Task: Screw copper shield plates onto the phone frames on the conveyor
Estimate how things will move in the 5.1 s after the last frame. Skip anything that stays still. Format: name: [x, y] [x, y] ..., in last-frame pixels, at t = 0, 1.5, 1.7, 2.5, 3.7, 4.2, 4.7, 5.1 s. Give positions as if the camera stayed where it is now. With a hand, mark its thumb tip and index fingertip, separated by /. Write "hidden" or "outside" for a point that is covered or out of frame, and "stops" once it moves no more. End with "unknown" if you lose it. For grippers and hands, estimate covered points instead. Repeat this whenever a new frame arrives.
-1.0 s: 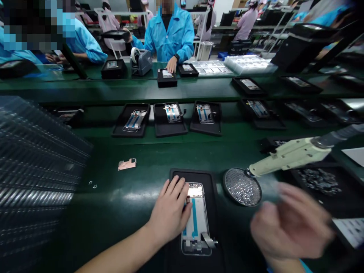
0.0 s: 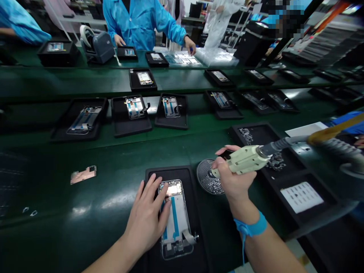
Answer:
pale green electric screwdriver: [245, 160] [172, 180] [172, 181] [172, 194] [224, 161] stops
black tray with phone frame: [174, 218] [174, 218] [174, 218] [174, 218] [145, 215] [150, 170] [131, 156] [88, 127]
black tray with phone frame: [82, 120] [82, 120] [82, 120] [82, 120] [82, 120] [82, 120] [82, 120] outside
black tray with phone frame: [132, 114] [132, 114] [132, 114] [132, 114] [132, 114] [93, 114] [141, 112] [141, 112]
copper shield plate: [173, 188] [173, 188] [173, 188] hidden [146, 176] [154, 139] [135, 127] [91, 114]
left hand: [167, 201]/[169, 185] [167, 202]/[161, 181] [168, 202]/[161, 181] [148, 222]/[146, 217] [107, 210]/[107, 220] [94, 120]/[91, 123] [107, 117]/[102, 116] [58, 134]/[49, 134]
right hand: [218, 157]/[225, 148] [161, 175]/[165, 164] [161, 176]/[165, 165] [151, 188]/[155, 177] [172, 208]/[176, 188] [167, 160]/[170, 153] [149, 147]/[154, 140] [106, 118]/[113, 122]

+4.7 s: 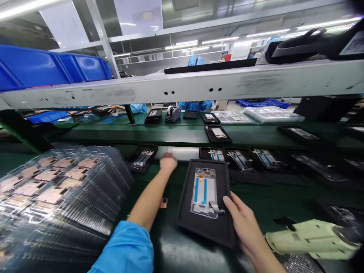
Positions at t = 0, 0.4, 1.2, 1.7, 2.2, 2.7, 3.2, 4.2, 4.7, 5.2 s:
pale green electric screwdriver: [310, 240] [310, 240] [310, 240] [310, 240] [310, 240] [310, 240] [310, 240] [310, 240] [329, 227] [358, 262]
black tray with phone frame: [206, 199] [171, 166] stops
black tray with phone frame: [143, 158] [142, 157] outside outside outside stops
copper shield plate: [205, 174] [171, 156] stops
copper shield plate: [163, 203] [163, 203] [161, 202] [200, 224] [267, 257] [239, 258] [234, 267] [235, 263] [244, 257] [244, 257]
left hand: [180, 159]/[176, 157] [151, 165]/[147, 164] [160, 218]/[166, 208] [197, 255]/[209, 231] [232, 251]/[229, 250] outside outside outside outside/[245, 257] outside/[247, 258]
right hand: [224, 196]/[220, 189] [184, 161]/[183, 164] outside/[241, 252] outside [289, 267]/[277, 258] [255, 263]/[246, 259] [249, 268]/[238, 264] outside/[232, 257] [292, 221]/[297, 204] [308, 242]/[317, 234]

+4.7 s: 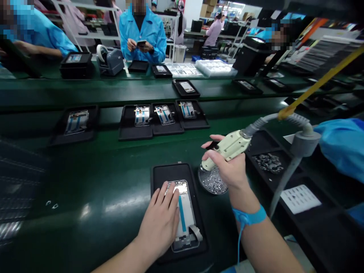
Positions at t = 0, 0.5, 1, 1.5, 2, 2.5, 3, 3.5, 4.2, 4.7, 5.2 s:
pale green electric screwdriver: [229, 147] [237, 162] [235, 162] [243, 165] [162, 180] [165, 181] [163, 188] [223, 185] hidden hidden hidden
black tray with phone frame: [179, 212] [179, 212] [179, 212] [179, 212] [179, 212] [179, 212] [179, 212] [180, 218] [69, 115] [72, 124] [76, 128]
black tray with phone frame: [137, 121] [137, 121] [137, 121] [137, 121] [137, 121] [137, 121] [137, 121] [137, 121] [137, 121] [137, 121] [129, 118]
copper shield plate: [180, 187] [180, 187] [180, 187] [180, 187] [180, 187] [180, 187] [180, 187] [180, 193] [76, 105] [78, 116] [82, 120]
left hand: [177, 207]/[179, 190] [178, 207]/[181, 190] [178, 208]/[181, 190] [180, 213]/[184, 197] [186, 221]/[187, 203] [185, 222]/[187, 204] [186, 221]/[187, 204] [156, 225]/[153, 224] [56, 117]/[42, 116] [59, 124]/[47, 124] [130, 144]/[130, 139]
right hand: [209, 152]/[215, 137] [217, 163]/[223, 155] [218, 162]/[224, 154] [225, 162]/[233, 154] [174, 175]/[179, 164] [173, 177]/[177, 167] [170, 183]/[171, 172] [205, 175]/[212, 162] unknown

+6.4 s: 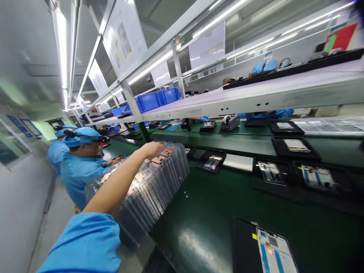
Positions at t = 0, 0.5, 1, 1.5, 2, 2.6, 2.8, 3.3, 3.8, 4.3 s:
copper shield plate: [161, 150] [165, 148] [222, 204] [313, 245] [289, 252] outside outside outside outside outside
left hand: [162, 153]/[164, 150] [163, 154]/[166, 151] [223, 202]/[222, 191] [266, 228]/[264, 230] [274, 243]/[275, 246] outside outside outside outside outside/[306, 270]

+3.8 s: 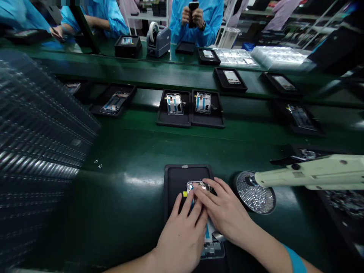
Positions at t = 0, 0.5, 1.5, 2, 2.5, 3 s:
pale green electric screwdriver: [316, 173] [331, 162] [308, 200] [254, 190] [244, 186] [240, 189]
left hand: [208, 230]/[207, 208] [210, 200]/[213, 193] [212, 200]/[215, 202] [195, 220]/[195, 198] [198, 221]/[195, 196] [197, 222]/[195, 197]
right hand: [208, 203]/[191, 190] [293, 151]/[299, 144] [261, 190]/[259, 176] [212, 183]/[216, 172] [202, 179]/[206, 170] [197, 184]/[202, 173]

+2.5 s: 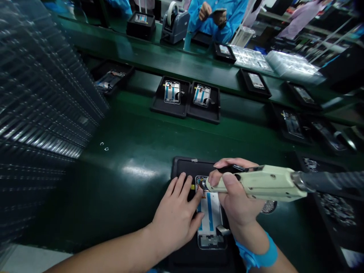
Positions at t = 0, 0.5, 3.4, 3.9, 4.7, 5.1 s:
pale green electric screwdriver: [263, 184] [256, 186] hidden [363, 171] stops
black tray with phone frame: [204, 101] [204, 101] [187, 188] [191, 193] [198, 202] [198, 202]
copper shield plate: hidden hidden hidden outside [220, 181] [207, 163]
right hand: [222, 172]/[228, 163] [215, 176]/[222, 166] [213, 213]/[212, 197] unknown

